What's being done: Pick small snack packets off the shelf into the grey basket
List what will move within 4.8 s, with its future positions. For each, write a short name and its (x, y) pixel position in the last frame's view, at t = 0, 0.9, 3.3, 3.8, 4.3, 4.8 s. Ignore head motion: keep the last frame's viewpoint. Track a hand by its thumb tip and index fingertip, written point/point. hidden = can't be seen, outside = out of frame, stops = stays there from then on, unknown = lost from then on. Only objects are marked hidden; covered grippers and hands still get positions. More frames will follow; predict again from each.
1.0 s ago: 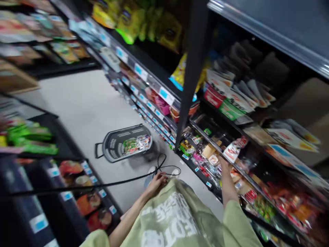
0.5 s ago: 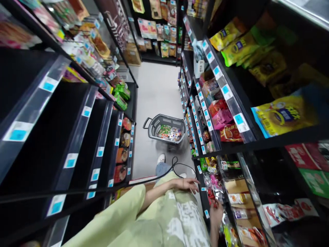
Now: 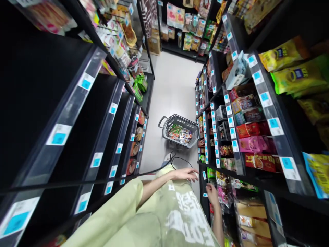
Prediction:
orange and white snack packets: hidden hidden (172, 137) (176, 143) (175, 138) (175, 129)
purple and white snack packet: hidden hidden hidden (184, 137) (182, 133) (179, 128)
left hand: (197, 179)/(200, 176) (191, 143)/(193, 142) (175, 135)/(173, 138) (176, 141)/(174, 144) (178, 137)/(176, 139) (178, 128)/(177, 131)

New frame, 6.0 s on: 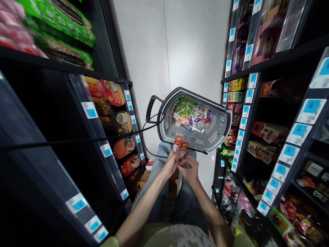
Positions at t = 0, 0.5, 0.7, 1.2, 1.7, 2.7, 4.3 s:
orange and white snack packets: (179, 146) (166, 144) (160, 144) (171, 163) outside hidden hidden
orange and white snack packet pair: hidden (182, 119) (182, 119) (189, 122) outside hidden hidden
left hand: (181, 147)/(182, 147) (169, 146)/(169, 147) (163, 146)/(165, 145) (177, 165)/(180, 153) unknown
right hand: (176, 163)/(180, 167) (184, 123)/(188, 115) (183, 122)/(184, 115) (189, 123)/(191, 124) outside/(256, 210) unknown

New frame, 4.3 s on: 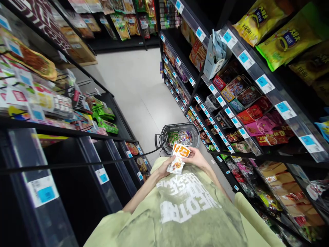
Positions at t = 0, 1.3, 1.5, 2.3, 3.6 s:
orange and white snack packets: (178, 159) (174, 167) (177, 167) (242, 187) (274, 212)
orange and white snack packet pair: (181, 154) (174, 164) (177, 164) (243, 184) (276, 211)
right hand: (181, 161)/(184, 153) (167, 150)/(170, 152) (172, 149)/(174, 153) (239, 164)/(237, 172) (271, 214)/(264, 193)

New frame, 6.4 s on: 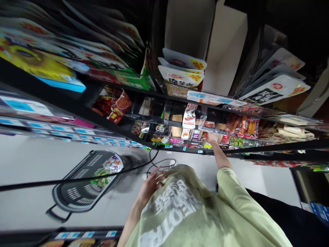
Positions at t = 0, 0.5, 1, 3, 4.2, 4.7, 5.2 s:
orange and white snack packets: hidden hidden hidden hidden (97, 177) (106, 178) (107, 178)
left hand: (158, 172)/(161, 166) (152, 172)/(157, 168) (118, 182)/(126, 175) (114, 175)/(116, 175) (95, 180)/(97, 181) (104, 175)/(107, 175) (105, 175)/(109, 174)

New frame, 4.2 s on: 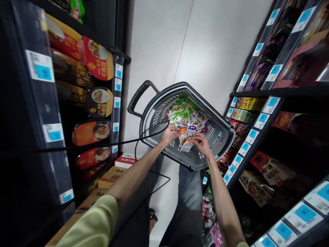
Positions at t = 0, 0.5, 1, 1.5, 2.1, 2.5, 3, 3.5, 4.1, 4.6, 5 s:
orange and white snack packets: (185, 139) (181, 143) (180, 142) (182, 163) outside hidden hidden hidden hidden hidden hidden
left hand: (181, 133)/(179, 131) (187, 144)/(186, 138) (186, 143)/(185, 138) unknown
right hand: (192, 140)/(191, 139) (192, 133)/(191, 135) (196, 139)/(193, 138) (194, 143)/(191, 143) outside unknown

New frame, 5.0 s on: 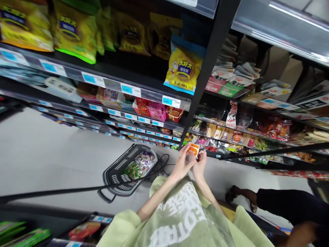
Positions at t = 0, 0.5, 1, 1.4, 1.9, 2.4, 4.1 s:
orange and white snack packets: (192, 153) (183, 157) (177, 153) (175, 155) (183, 163) (218, 155) (239, 138)
left hand: (194, 160)/(191, 145) (187, 153)/(185, 149) (179, 151)/(179, 144) (179, 157)/(180, 149) (182, 167)/(184, 168) unknown
right hand: (193, 153)/(198, 155) (192, 152)/(188, 152) (192, 160)/(189, 163) (186, 154)/(184, 159) (195, 153)/(188, 156) (217, 161)/(215, 156) (241, 142)/(236, 140)

